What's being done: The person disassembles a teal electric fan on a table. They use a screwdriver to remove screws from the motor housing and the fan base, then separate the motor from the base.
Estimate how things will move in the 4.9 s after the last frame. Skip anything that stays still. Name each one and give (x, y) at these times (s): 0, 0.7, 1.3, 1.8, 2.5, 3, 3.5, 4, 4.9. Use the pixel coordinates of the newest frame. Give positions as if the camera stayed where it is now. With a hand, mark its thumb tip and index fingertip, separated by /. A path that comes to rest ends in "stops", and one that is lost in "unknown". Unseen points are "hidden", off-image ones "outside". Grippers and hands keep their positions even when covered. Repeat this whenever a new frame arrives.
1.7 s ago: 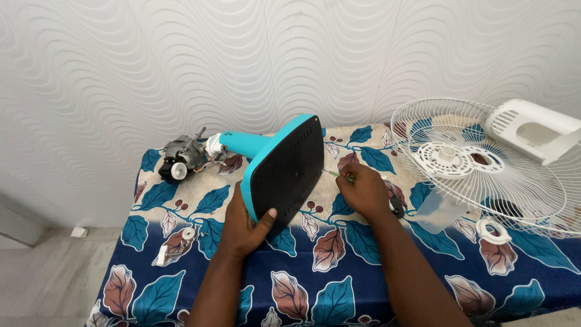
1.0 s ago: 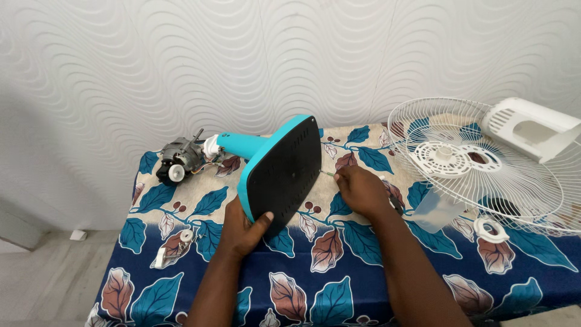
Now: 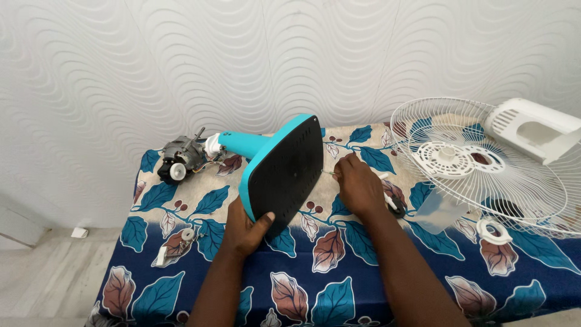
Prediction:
teal fan body with black base and motor: (267, 167) (268, 167) (267, 166) (267, 167) (268, 167) (268, 168) (267, 167) (273, 156) (277, 150)
green-handled screwdriver: (334, 174) (334, 175) (330, 170) (325, 172) (328, 174) (330, 178) (329, 178) (337, 178) (298, 189)
left hand: (272, 213)/(270, 185) (273, 214)/(270, 186) (272, 216)/(269, 187) (272, 217)/(270, 187) (272, 216)/(271, 186) (273, 217)/(270, 188) (272, 216)/(270, 186) (290, 206)/(271, 180) (293, 201)/(278, 180)
right hand: (336, 176)/(339, 174) (330, 176)/(334, 169) (333, 170)/(334, 168) (324, 172)/(327, 169) (327, 175)/(327, 167) (324, 175)/(327, 166) (325, 175)/(327, 166) (330, 172)/(332, 168) (304, 191)/(300, 181)

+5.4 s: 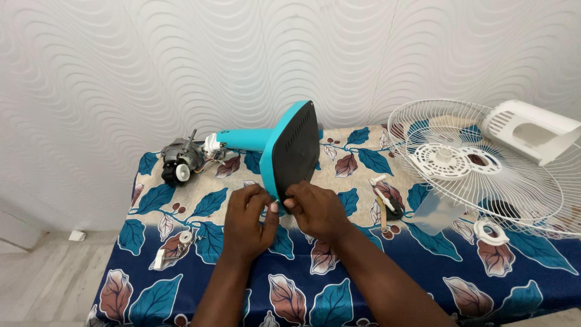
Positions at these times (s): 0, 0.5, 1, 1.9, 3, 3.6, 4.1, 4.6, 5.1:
teal fan body with black base and motor: (272, 153) (275, 153) (271, 153) (270, 153) (270, 155) (265, 145) (264, 144) (270, 156) (263, 170)
green-handled screwdriver: hidden hidden hidden (307, 201) (310, 185) (312, 181) (306, 194) (312, 187) (323, 166)
left hand: (275, 206)/(271, 200) (193, 229)/(183, 235) (185, 230)/(175, 235) (175, 228)/(170, 227) (287, 210)/(267, 176) (293, 212)/(270, 176) (292, 206)/(277, 178) (284, 205)/(268, 171) (253, 205)/(254, 167)
right hand: (284, 202)/(289, 192) (284, 200)/(292, 190) (286, 197)/(292, 188) (290, 188)/(298, 184) (308, 190)/(303, 177) (303, 182)/(302, 164) (280, 206)/(297, 157) (294, 186)/(300, 160) (326, 164)/(323, 150)

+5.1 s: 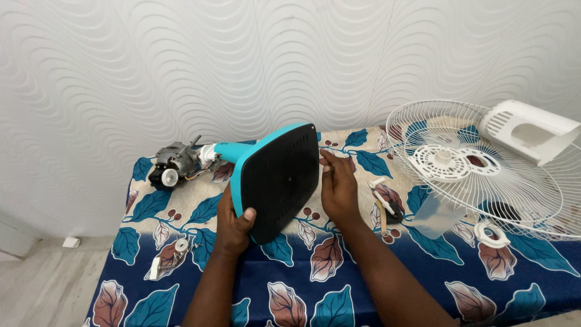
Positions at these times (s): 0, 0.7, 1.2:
green-handled screwdriver: (323, 169) (336, 143) (347, 139)
left hand: (251, 211)/(252, 171) (235, 205)/(256, 172) (231, 199)/(258, 176)
right hand: (327, 167)/(323, 152) (333, 150)/(334, 138) (342, 135)/(341, 135)

